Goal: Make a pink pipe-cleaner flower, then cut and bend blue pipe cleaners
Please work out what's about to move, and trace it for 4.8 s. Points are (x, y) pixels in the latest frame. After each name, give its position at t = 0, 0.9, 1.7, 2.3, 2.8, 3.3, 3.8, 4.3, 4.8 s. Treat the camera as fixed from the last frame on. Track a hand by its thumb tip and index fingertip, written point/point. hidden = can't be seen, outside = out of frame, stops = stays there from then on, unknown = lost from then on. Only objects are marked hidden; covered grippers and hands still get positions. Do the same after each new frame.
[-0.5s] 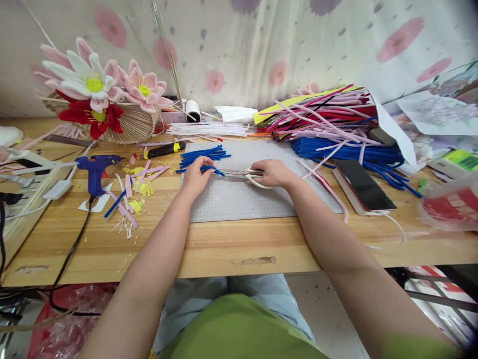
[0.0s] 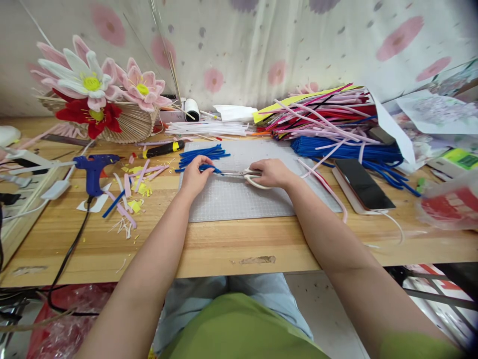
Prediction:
white-handled scissors: (247, 176) (245, 172) (246, 172) (265, 155) stops
blue pipe-cleaner petal: (209, 169) (206, 162) (208, 161) (225, 171) (233, 169) (234, 169) (231, 173) (231, 172) (225, 173)
left hand: (212, 169)/(211, 164) (222, 167)/(211, 163) (215, 160)/(211, 162) (229, 172)/(225, 172) (232, 172)/(229, 177) (231, 171)/(227, 177) (226, 173)/(224, 177) (228, 170)/(226, 173) (224, 170)/(221, 172)
right hand: (247, 181)/(253, 177) (244, 178)/(250, 177) (246, 178)/(251, 175) (268, 157)/(273, 149) (235, 166)/(239, 170) (235, 169)/(237, 173) (232, 172)/(235, 181) (232, 170)/(235, 179) (232, 169)/(237, 177)

